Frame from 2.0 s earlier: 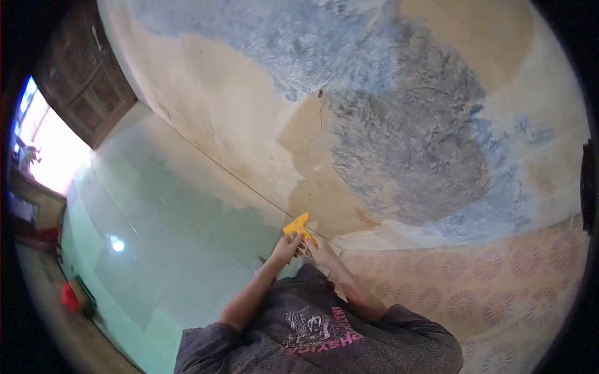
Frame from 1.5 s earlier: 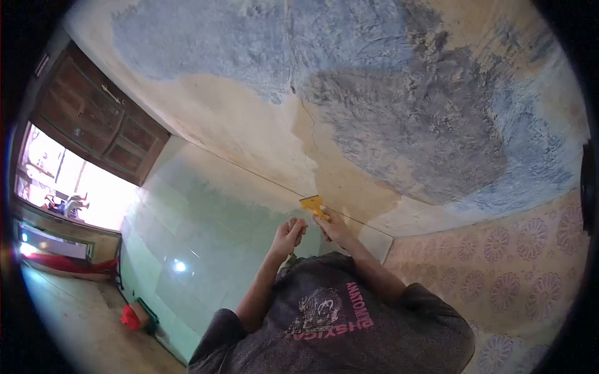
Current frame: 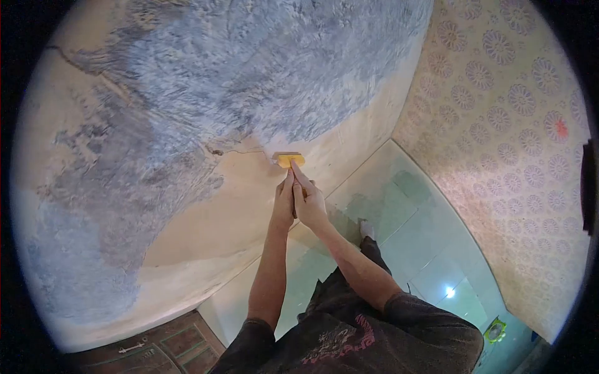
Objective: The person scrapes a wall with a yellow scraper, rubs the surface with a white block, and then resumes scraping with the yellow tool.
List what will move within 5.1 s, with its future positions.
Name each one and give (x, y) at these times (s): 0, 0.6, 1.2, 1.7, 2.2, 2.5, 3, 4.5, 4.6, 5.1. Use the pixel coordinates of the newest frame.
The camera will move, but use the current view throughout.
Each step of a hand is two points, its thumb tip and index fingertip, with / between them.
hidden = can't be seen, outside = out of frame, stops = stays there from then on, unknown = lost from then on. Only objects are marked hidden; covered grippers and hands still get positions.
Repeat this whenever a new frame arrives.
yellow scraper: (291, 164) (285, 165) (289, 168) (295, 163) (321, 130) (358, 110) (322, 147) (312, 156) (315, 156) (304, 163)
whitish sanding block: hidden hidden hidden (191, 219) (177, 212) (177, 210) (181, 207) (182, 210) (180, 211) (176, 215)
left hand: (288, 171)/(306, 177) (283, 173)/(290, 176) (284, 180)/(296, 191) (184, 206)/(178, 192) (173, 221)/(144, 200) (180, 218)/(152, 201) (176, 213)/(154, 197) (178, 220)/(157, 196) (177, 217)/(154, 195) (164, 223)/(147, 198)
right hand: (298, 184)/(296, 162) (283, 182)/(288, 164) (296, 186)/(297, 165) (292, 177)/(299, 160) (325, 138)/(331, 125) (358, 116)/(363, 108) (318, 159)/(325, 149) (309, 167)/(318, 154) (312, 167)/(320, 154) (302, 173)/(311, 159)

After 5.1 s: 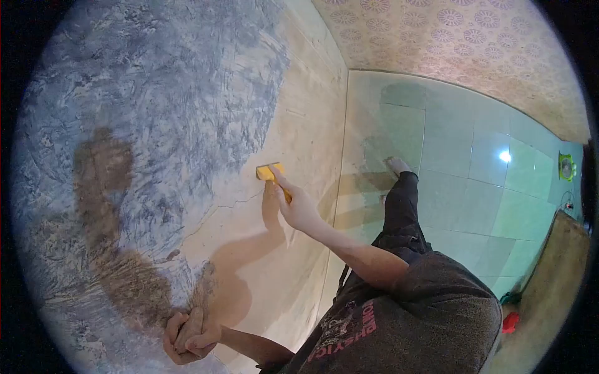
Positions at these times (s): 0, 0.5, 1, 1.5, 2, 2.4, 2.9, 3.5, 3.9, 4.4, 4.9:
yellow scraper: (271, 175) (272, 189) (274, 180) (276, 158) (274, 172) (276, 167) (274, 184) (275, 144) (285, 110) (275, 156) (272, 175)
right hand: (278, 187)/(275, 165) (277, 198)/(275, 176) (279, 186)/(276, 164) (282, 176)/(280, 158) (279, 179)/(277, 157) (283, 178)/(280, 159) (281, 199)/(278, 176) (280, 157)/(279, 136) (285, 119)/(285, 103) (282, 168)/(278, 149) (277, 187)/(274, 167)

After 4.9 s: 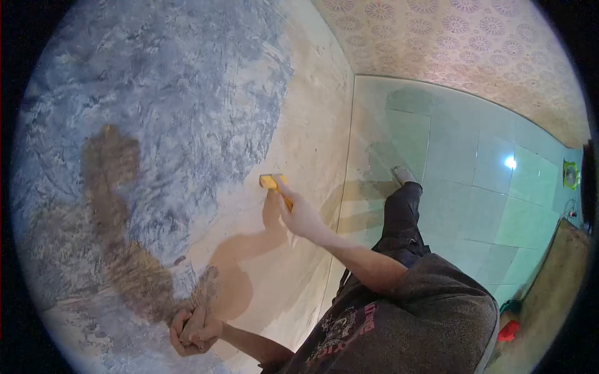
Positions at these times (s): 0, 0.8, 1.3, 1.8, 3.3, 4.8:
yellow scraper: (274, 185) (281, 140) (282, 145) (282, 143) (424, 189) (386, 185)
whitish sanding block: (193, 327) (194, 330) (191, 327) (198, 329) hidden (382, 256)
left hand: (189, 340)/(168, 330) (189, 338)/(172, 329) (189, 338)/(167, 328) (191, 329)/(170, 322) (269, 175)/(266, 168) (365, 261)/(366, 260)
right hand: (279, 197)/(277, 177) (281, 147)/(280, 125) (284, 159)/(285, 144) (281, 152)/(283, 133) (423, 198)/(423, 202) (398, 196)/(398, 187)

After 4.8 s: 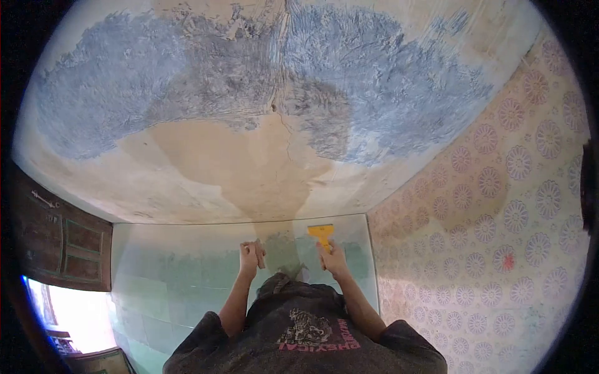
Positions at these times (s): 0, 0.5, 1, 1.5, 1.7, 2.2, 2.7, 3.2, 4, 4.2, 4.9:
yellow scraper: (322, 236) (304, 202) (314, 178) (324, 166) (323, 160) (323, 160) (322, 162) (330, 171) (334, 155) (323, 151) (321, 152)
whitish sanding block: (259, 254) hidden hidden hidden hidden hidden hidden hidden (356, 185) (347, 180) (343, 179)
left hand: (253, 242)/(252, 243) (300, 215)/(305, 220) (315, 185)/(322, 193) (324, 170)/(332, 176) (319, 166)/(328, 169) (320, 162)/(330, 167) (319, 164)/(325, 170) (326, 175)/(336, 180) (335, 159)/(349, 161) (322, 154)/(337, 155) (322, 156)/(334, 154)
right hand: (319, 244)/(321, 245) (307, 214)/(303, 217) (320, 189)/(317, 195) (329, 177)/(327, 177) (326, 173)/(325, 171) (326, 172)/(327, 166) (325, 171)/(320, 172) (339, 184)/(337, 179) (351, 170)/(341, 153) (338, 165)/(328, 149) (338, 168)/(327, 150)

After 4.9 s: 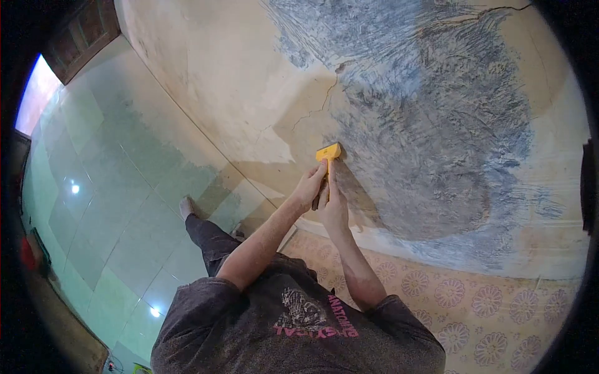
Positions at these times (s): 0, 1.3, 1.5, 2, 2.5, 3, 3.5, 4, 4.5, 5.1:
yellow scraper: (328, 156) (291, 197) (271, 175) (268, 182) (271, 197) (277, 177) (329, 164) (333, 162) (330, 158) (329, 162)
whitish sanding block: (317, 199) (265, 233) (247, 216) (235, 218) (234, 223) (235, 201) hidden hidden hidden hidden
left hand: (325, 160)/(335, 170) (293, 201)/(289, 208) (272, 182)/(270, 191) (263, 189)/(264, 201) (262, 203)/(258, 210) (269, 180)/(275, 198) (328, 174)/(329, 187) (330, 168)/(345, 175) (327, 161)/(338, 175) (325, 167)/(325, 172)
right hand: (325, 186)/(336, 162) (280, 229)/(300, 206) (294, 223)/(330, 206) (293, 220)/(287, 227) (245, 218)/(251, 209) (263, 203)/(259, 199) (319, 197)/(341, 172) (334, 199)/(339, 168) (324, 199)/(338, 165) (315, 195)/(317, 192)

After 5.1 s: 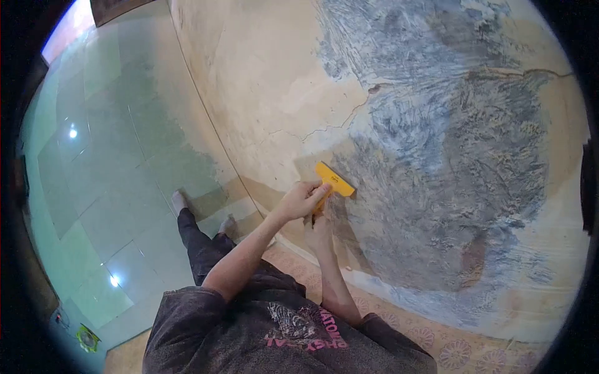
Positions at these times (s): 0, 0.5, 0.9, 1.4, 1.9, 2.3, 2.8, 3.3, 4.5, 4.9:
yellow scraper: (332, 183) (320, 186) (319, 186) (325, 177) (324, 180) (325, 175) (325, 158) (332, 188) (327, 191) (327, 184)
left hand: (328, 187)/(326, 191) (317, 183)/(306, 193) (318, 183)/(312, 190) (322, 170)/(314, 184) (321, 173)/(312, 188) (322, 167)/(314, 186) (320, 151)/(317, 176) (332, 181)/(321, 202) (326, 188)/(322, 207) (325, 175)/(324, 194)
right hand: (308, 213)/(311, 210) (284, 208)/(286, 212) (286, 206)/(286, 208) (292, 205)/(294, 203) (294, 195)/(298, 191) (297, 203)/(301, 199) (299, 190)/(304, 189) (303, 211)/(304, 214) (299, 216)/(302, 219) (305, 209)/(306, 210)

